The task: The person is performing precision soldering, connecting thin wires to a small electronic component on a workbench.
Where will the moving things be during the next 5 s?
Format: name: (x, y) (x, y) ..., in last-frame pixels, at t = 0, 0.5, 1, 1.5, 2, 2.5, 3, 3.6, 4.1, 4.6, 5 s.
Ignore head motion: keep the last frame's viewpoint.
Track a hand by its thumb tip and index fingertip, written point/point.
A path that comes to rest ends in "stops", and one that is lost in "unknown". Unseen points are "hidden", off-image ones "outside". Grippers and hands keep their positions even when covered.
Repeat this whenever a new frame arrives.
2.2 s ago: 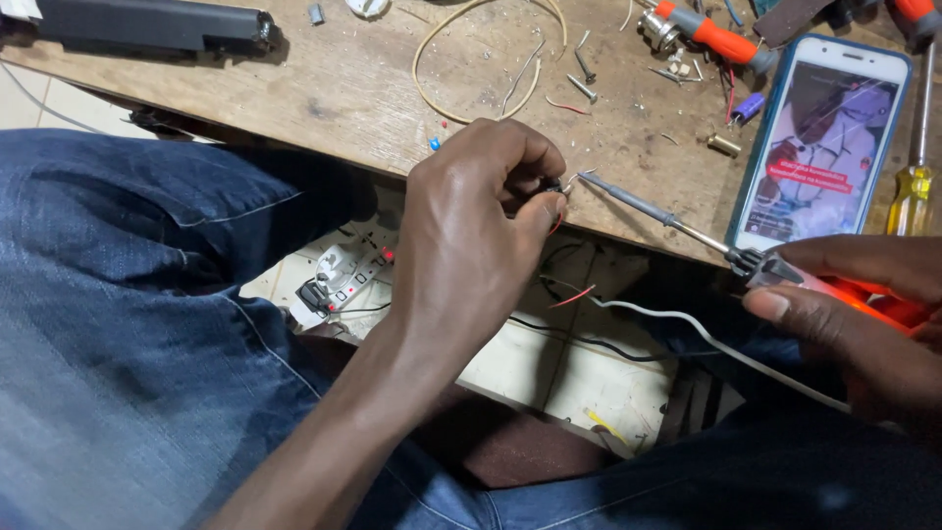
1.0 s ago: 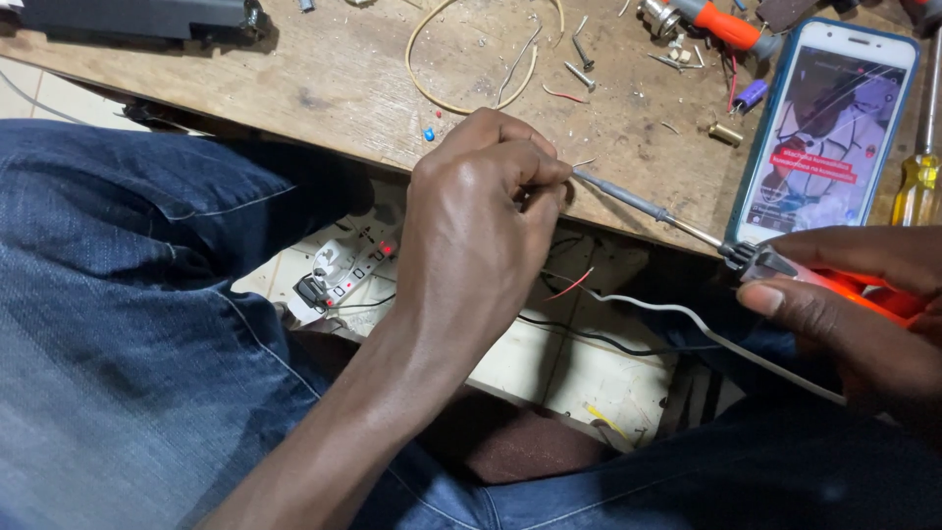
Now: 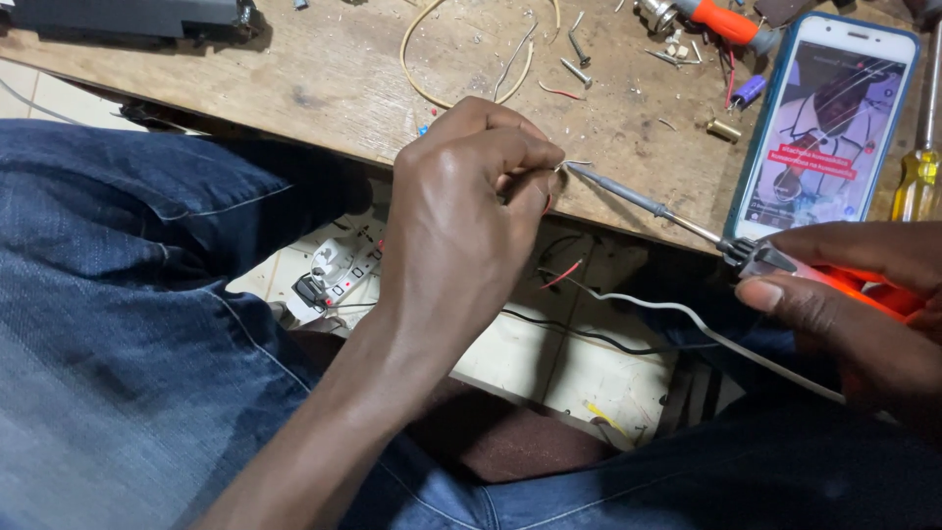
soldering iron with orange handle: (745, 255) (725, 246) (744, 246) (740, 248) (740, 250) (738, 255) (738, 253) (732, 255) (731, 256) (740, 254) (732, 247)
left hand: (543, 175)/(566, 164) (543, 173)/(558, 155) (546, 177)/(554, 159) (549, 177)/(555, 159) (548, 178)/(557, 166) (546, 181)/(562, 171) (542, 178)/(560, 172) (539, 177)/(558, 170) (533, 176)/(561, 167) (522, 183)/(565, 158) (529, 172)/(563, 145)
right hand: (752, 284)/(744, 278) (734, 275)/(744, 308) (752, 277)/(746, 260) (750, 279)/(752, 250) (749, 282)/(745, 271) (754, 289)/(753, 257) (753, 289)/(758, 251) (742, 286)/(735, 280) (740, 283)/(734, 305) (750, 287)/(745, 288) (738, 271)/(754, 315)

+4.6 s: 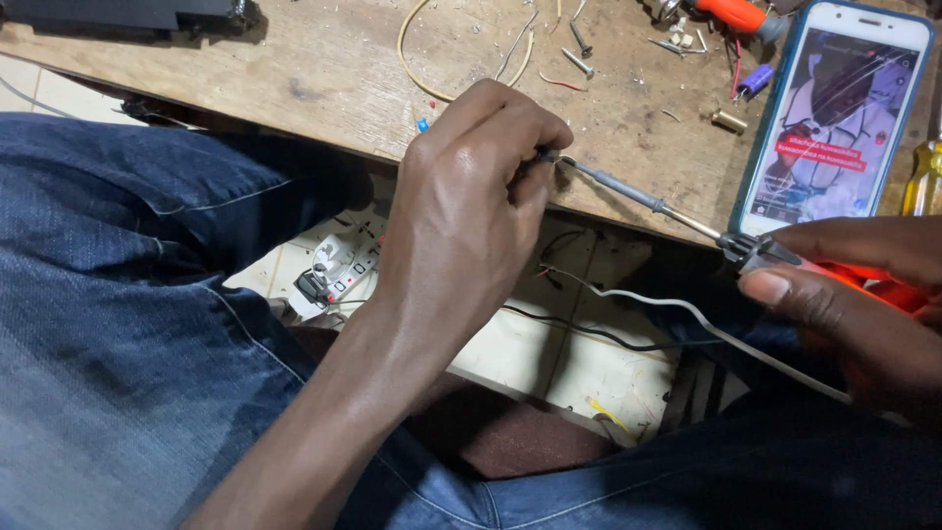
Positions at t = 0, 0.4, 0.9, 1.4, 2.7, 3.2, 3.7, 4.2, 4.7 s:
soldering iron with orange handle: (745, 249) (736, 241) (735, 243) (736, 245) (761, 238) (766, 232) (797, 73) outside (729, 23)
small black connector with thin wires: (548, 155) (546, 150) (547, 149) (548, 151) (548, 150) (544, 152) (586, 132) (599, 137) (601, 143)
left hand: (521, 176)/(564, 150) (528, 164)/(563, 137) (519, 165)/(564, 134) (519, 173)/(565, 137) (530, 162)/(565, 139) (533, 160)/(550, 125) (562, 146)/(578, 105) (568, 141)/(597, 117) (589, 155)/(585, 117)
right hand: (755, 282)/(750, 283) (743, 265)/(759, 310) (747, 275)/(753, 249) (749, 281)/(759, 251) (771, 267)/(759, 252) (776, 263)/(768, 268) (738, 152)/(756, 112) (664, 114)/(728, 41) (624, 143)/(683, 80)

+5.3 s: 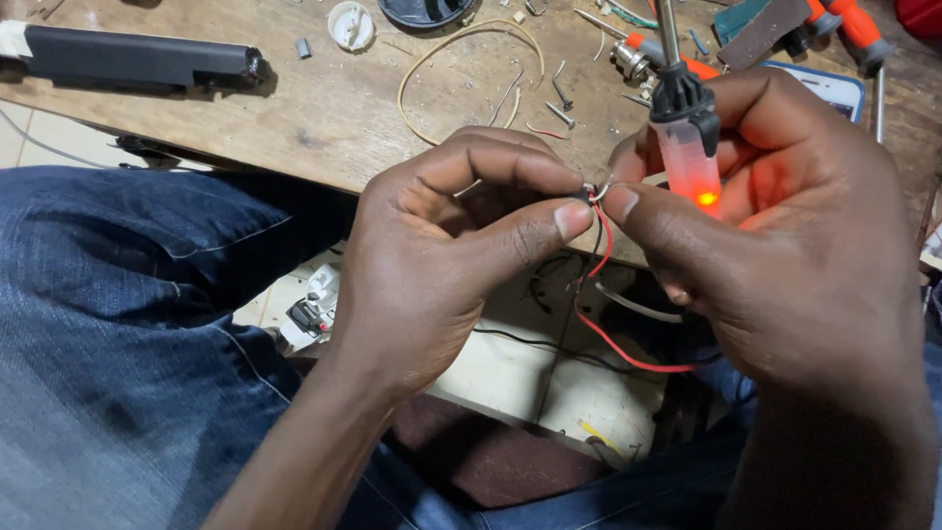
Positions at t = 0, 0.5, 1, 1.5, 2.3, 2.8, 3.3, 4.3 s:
small black connector with thin wires: (586, 193) (583, 192) (580, 185) (584, 182) (586, 185) (586, 187) (596, 193) (600, 205)
left hand: (585, 217)/(567, 187) (577, 207)/(570, 171) (575, 206)/(570, 164) (576, 200)/(573, 158) (576, 204)/(582, 154) (575, 209)/(585, 160) (581, 215)/(590, 161) (586, 227)/(609, 175)
right hand: (610, 200)/(648, 146) (615, 199)/(655, 153) (624, 189)/(669, 150) (611, 194)/(662, 154) (606, 193)/(657, 141) (601, 191)/(661, 147) (608, 194)/(676, 137) (617, 209)/(677, 151)

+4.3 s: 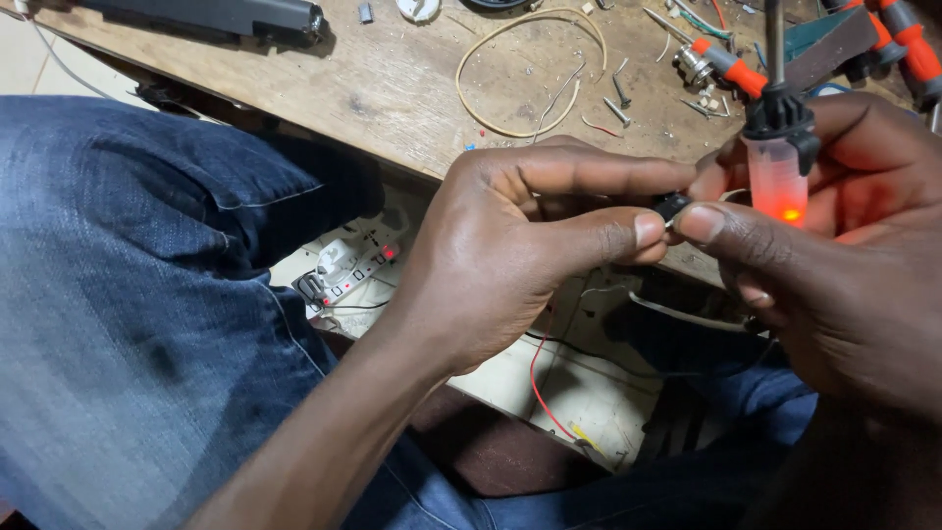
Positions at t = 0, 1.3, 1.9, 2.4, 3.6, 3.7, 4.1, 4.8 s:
soldering iron with orange handle: (779, 118) outside (940, 105) outside (762, 112) (760, 113) (768, 108) (757, 101)
small black connector with thin wires: (671, 206) (641, 173) (645, 172) (644, 172) (658, 188) (658, 189) (661, 196) (658, 202)
left hand: (663, 224)/(690, 175) (635, 196)/(642, 143) (636, 197)/(644, 146) (638, 191)/(642, 147) (649, 210)/(661, 158) (650, 210)/(665, 158) (658, 223)/(675, 167) (658, 227)/(670, 173)
right hand: (683, 213)/(753, 161) outside (878, 138)/(892, 138) outside (658, 205)/(730, 144) (659, 206)/(726, 145) (666, 214)/(733, 149) (665, 214)/(713, 139)

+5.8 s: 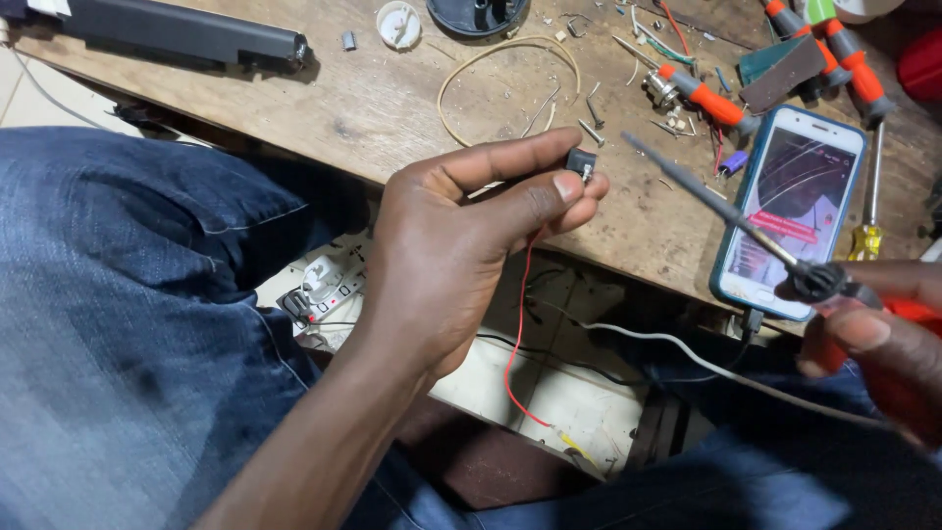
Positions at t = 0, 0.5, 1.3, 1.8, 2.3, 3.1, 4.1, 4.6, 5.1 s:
soldering iron with orange handle: (818, 283) (793, 296) (782, 296) (778, 295) (786, 298) (776, 294) (799, 283) (787, 291) (783, 293)
small black connector with thin wires: (581, 162) (577, 156) (574, 158) (574, 160) (567, 157) (565, 158) (577, 154) (571, 144) (569, 147)
left hand: (581, 184)/(579, 143) (576, 174)/(573, 132) (569, 174)/(571, 130) (571, 179)/(571, 131) (568, 173)/(564, 125) (565, 175)/(564, 127) (575, 176)/(575, 132) (574, 174)/(565, 115) (573, 173)/(565, 116)
right hand: (844, 320)/(799, 287) (819, 329)/(795, 297) (803, 324)/(777, 308) (797, 322)/(772, 306) (808, 330)/(793, 306) (796, 331)/(784, 308) (802, 311)/(797, 331) (806, 327)/(797, 297) (797, 330)/(794, 300)

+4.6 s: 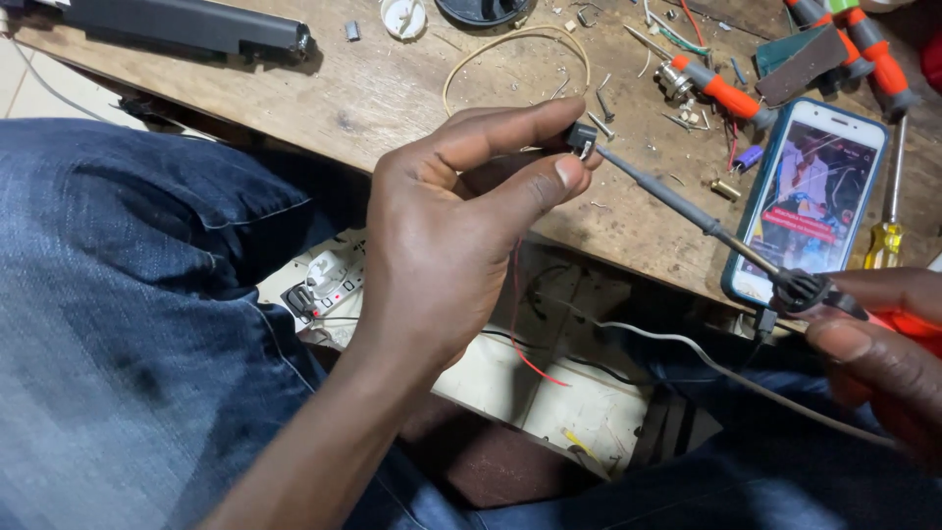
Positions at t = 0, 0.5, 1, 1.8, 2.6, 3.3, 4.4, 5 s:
right hand: (820, 327)/(811, 296) (811, 330)/(808, 300) (812, 329)/(813, 302) (804, 331)/(803, 298) (803, 332)/(806, 300) (805, 333)/(805, 305) (790, 340)/(798, 296) (790, 345)/(801, 303)

